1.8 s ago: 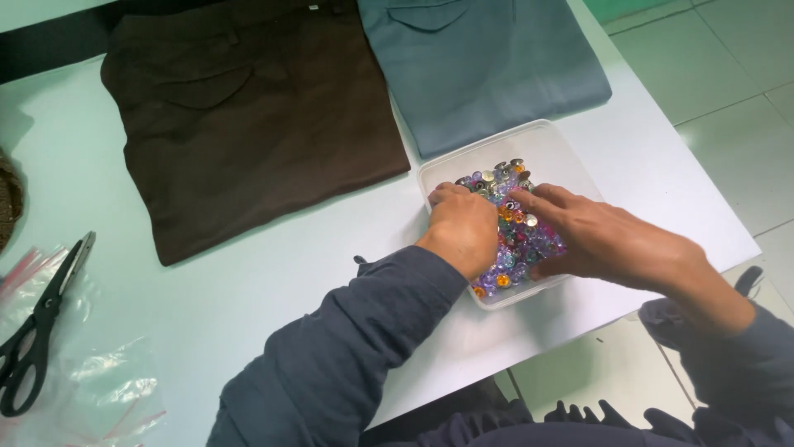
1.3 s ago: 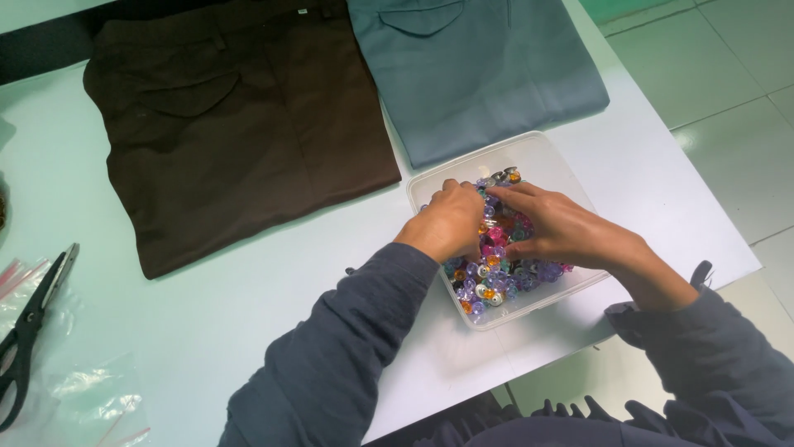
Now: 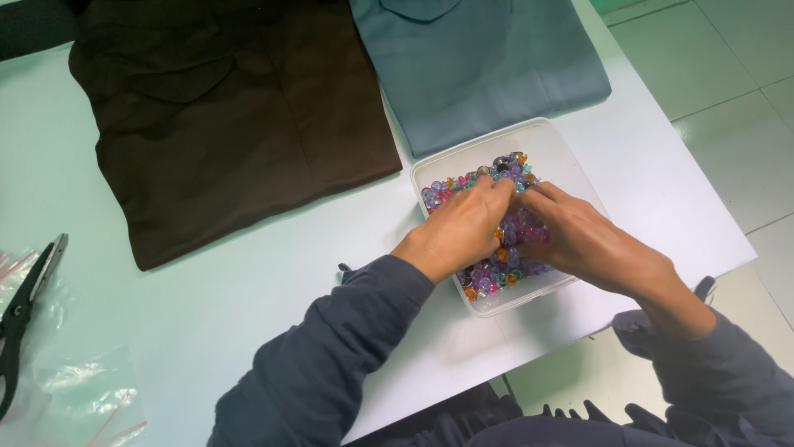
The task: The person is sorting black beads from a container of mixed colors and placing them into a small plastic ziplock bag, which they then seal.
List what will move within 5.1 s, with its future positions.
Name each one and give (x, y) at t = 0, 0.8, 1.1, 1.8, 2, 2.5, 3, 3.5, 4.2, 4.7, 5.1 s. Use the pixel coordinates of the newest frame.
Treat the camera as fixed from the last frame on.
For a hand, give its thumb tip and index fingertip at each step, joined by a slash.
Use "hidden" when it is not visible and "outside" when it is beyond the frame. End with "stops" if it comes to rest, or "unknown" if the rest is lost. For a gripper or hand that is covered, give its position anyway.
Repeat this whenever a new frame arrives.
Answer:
black bead: hidden hidden hidden (473, 208) (436, 250) (329, 310) (329, 306) (329, 303) (329, 303) (329, 303) hidden
black bead: hidden hidden hidden hidden hidden hidden hidden hidden (363, 298) (318, 297) (318, 297)
left hand: (484, 240)/(497, 201) (483, 175)/(488, 181) (475, 183)/(477, 192) (460, 209)/(462, 211) (429, 255)/(423, 251) (322, 315)/(325, 316) (378, 283)/(382, 272) (465, 222)/(464, 223) (358, 286)/(370, 284) (305, 297)/(309, 290) (412, 247)/(419, 247)
right hand: (526, 253)/(517, 213) (516, 173)/(507, 179) (506, 195)/(499, 195) (478, 212)/(480, 208) (444, 260)/(441, 247) (336, 317)/(334, 314) (425, 294)/(409, 287) (495, 237)/(490, 227) (376, 295)/(381, 285) (340, 292)/(339, 286) (457, 240)/(452, 230)

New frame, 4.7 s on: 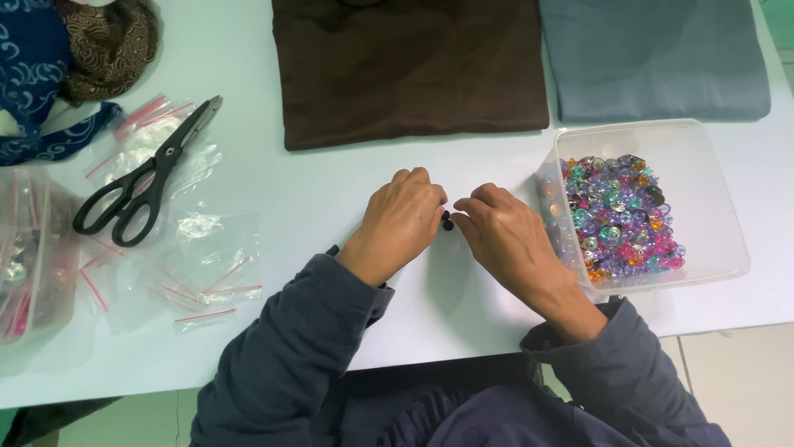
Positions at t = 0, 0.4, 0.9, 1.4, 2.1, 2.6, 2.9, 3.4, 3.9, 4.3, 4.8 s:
black bead: hidden hidden hidden (529, 197) hidden hidden hidden hidden hidden hidden (454, 213)
black bead: hidden hidden hidden hidden hidden hidden hidden hidden (485, 229) (449, 225) (460, 220)
left hand: (432, 209)/(434, 205) (563, 183)/(569, 186) (560, 195)/(556, 195) (507, 191)/(525, 192) (458, 205)/(466, 201) (576, 165)/(579, 170) (565, 174)/(567, 177) (582, 181)/(583, 169) (458, 222)/(471, 229) (431, 219)/(441, 218) (591, 216)/(603, 219)
right hand: (461, 215)/(460, 210) (603, 191)/(600, 181) (583, 210)/(581, 199) (528, 204)/(538, 190) (483, 237)/(481, 225) (610, 174)/(606, 180) (599, 184)/(601, 181) (607, 176)/(614, 182) (489, 243)/(494, 230) (465, 226)/(466, 222) (646, 224)/(639, 215)

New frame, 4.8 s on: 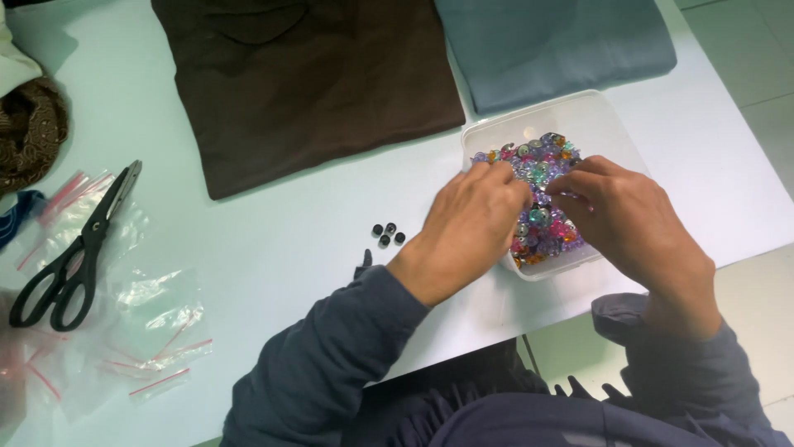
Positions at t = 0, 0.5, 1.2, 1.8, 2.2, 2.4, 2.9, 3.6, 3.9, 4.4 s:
black bead: hidden hidden hidden (485, 206) (382, 240) hidden hidden hidden hidden hidden
black bead: hidden hidden hidden hidden hidden hidden hidden (531, 186) (441, 231) (404, 230)
left hand: (507, 205)/(520, 205) (509, 194)/(510, 197) (510, 197)/(510, 195) (456, 217)/(479, 203) (368, 254)/(379, 238) (367, 248)/(382, 231) (523, 207)/(523, 203) (508, 187)/(526, 184) (420, 234)/(431, 228) (378, 242)/(385, 234)
right hand: (564, 201)/(556, 193) (559, 209)/(548, 203) (536, 210)/(542, 199) (489, 215)/(484, 202) (395, 244)/(377, 234) (405, 241)/(393, 224) (558, 201)/(546, 190) (536, 193)/(538, 180) (449, 239)/(444, 225) (411, 235)/(407, 226)

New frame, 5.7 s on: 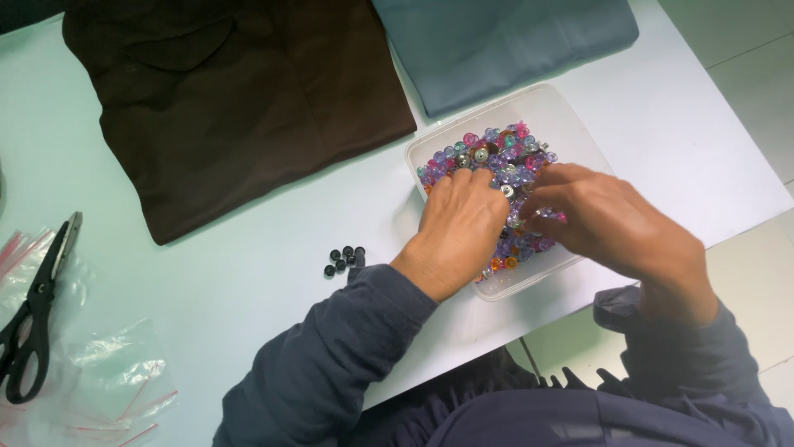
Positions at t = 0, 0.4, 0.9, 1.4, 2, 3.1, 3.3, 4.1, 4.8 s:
black bead: hidden hidden (461, 233) (350, 272) hidden hidden hidden hidden hidden
left hand: (465, 217)/(481, 227) (485, 224)/(488, 228) (434, 234)/(448, 232) (325, 286)/(339, 277) (443, 241)/(452, 233) (469, 237)/(467, 227) (471, 211)/(472, 211) (479, 202)/(477, 190) (365, 219)/(399, 211)
right hand: (531, 227)/(524, 222) (522, 228)/(535, 241) (470, 239)/(464, 224) (361, 274)/(358, 268) (480, 224)/(469, 217) (498, 242)/(497, 230) (496, 229)/(500, 225) (503, 190)/(495, 182) (409, 215)/(413, 202)

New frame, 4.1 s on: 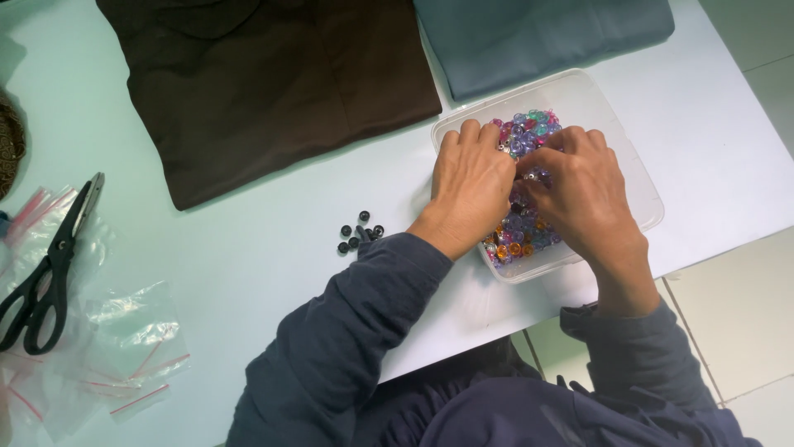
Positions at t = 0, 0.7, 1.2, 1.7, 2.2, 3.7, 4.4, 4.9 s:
black bead: hidden (431, 190) (362, 232) hidden hidden hidden hidden hidden
left hand: (500, 190)/(499, 178) (392, 195)/(427, 187) (350, 264)/(351, 212) (343, 269)/(344, 221) (347, 259)/(350, 224) (451, 236)/(454, 217) (511, 204)/(506, 201) (433, 197)/(452, 192)
right hand: (527, 179)/(519, 170) (437, 193)/(443, 179) (371, 235)/(364, 226) (379, 250)/(365, 223) (378, 248)/(367, 224) (481, 218)/(475, 206) (536, 203)/(542, 204) (473, 196)/(475, 182)

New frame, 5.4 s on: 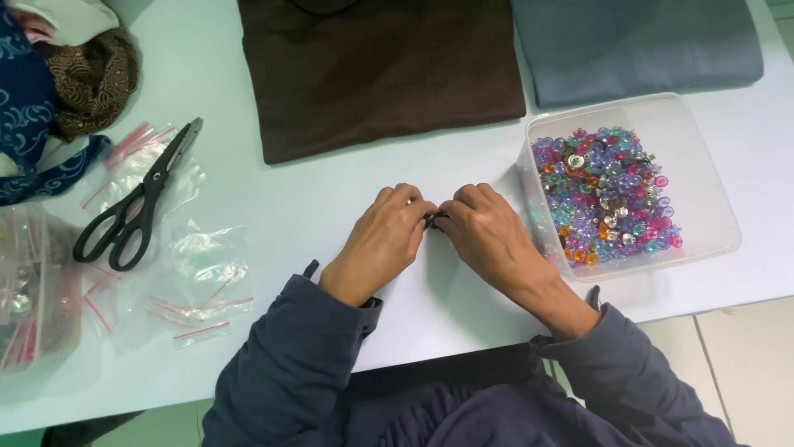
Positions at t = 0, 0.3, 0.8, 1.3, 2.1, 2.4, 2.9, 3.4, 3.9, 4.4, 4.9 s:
black bead: hidden hidden hidden hidden hidden hidden (511, 212) (448, 209) hidden hidden hidden
left hand: (419, 222)/(435, 208) (479, 207)/(499, 187) (562, 195)/(564, 201) (545, 213)/(546, 236) (573, 187)/(574, 190) (570, 184)/(575, 196) (474, 223)/(501, 204) (436, 236)/(434, 205) (427, 229)/(429, 202) (255, 298)/(254, 276) (194, 338)/(193, 323)
right hand: (440, 218)/(447, 216) (515, 229)/(508, 211) (643, 211)/(591, 186) (697, 240)/(631, 237) (622, 183)/(613, 182) (609, 182)/(607, 175) (510, 223)/(518, 206) (454, 211)/(454, 207) (451, 212)/(448, 202) (302, 277)/(300, 268) (263, 288)/(263, 281)

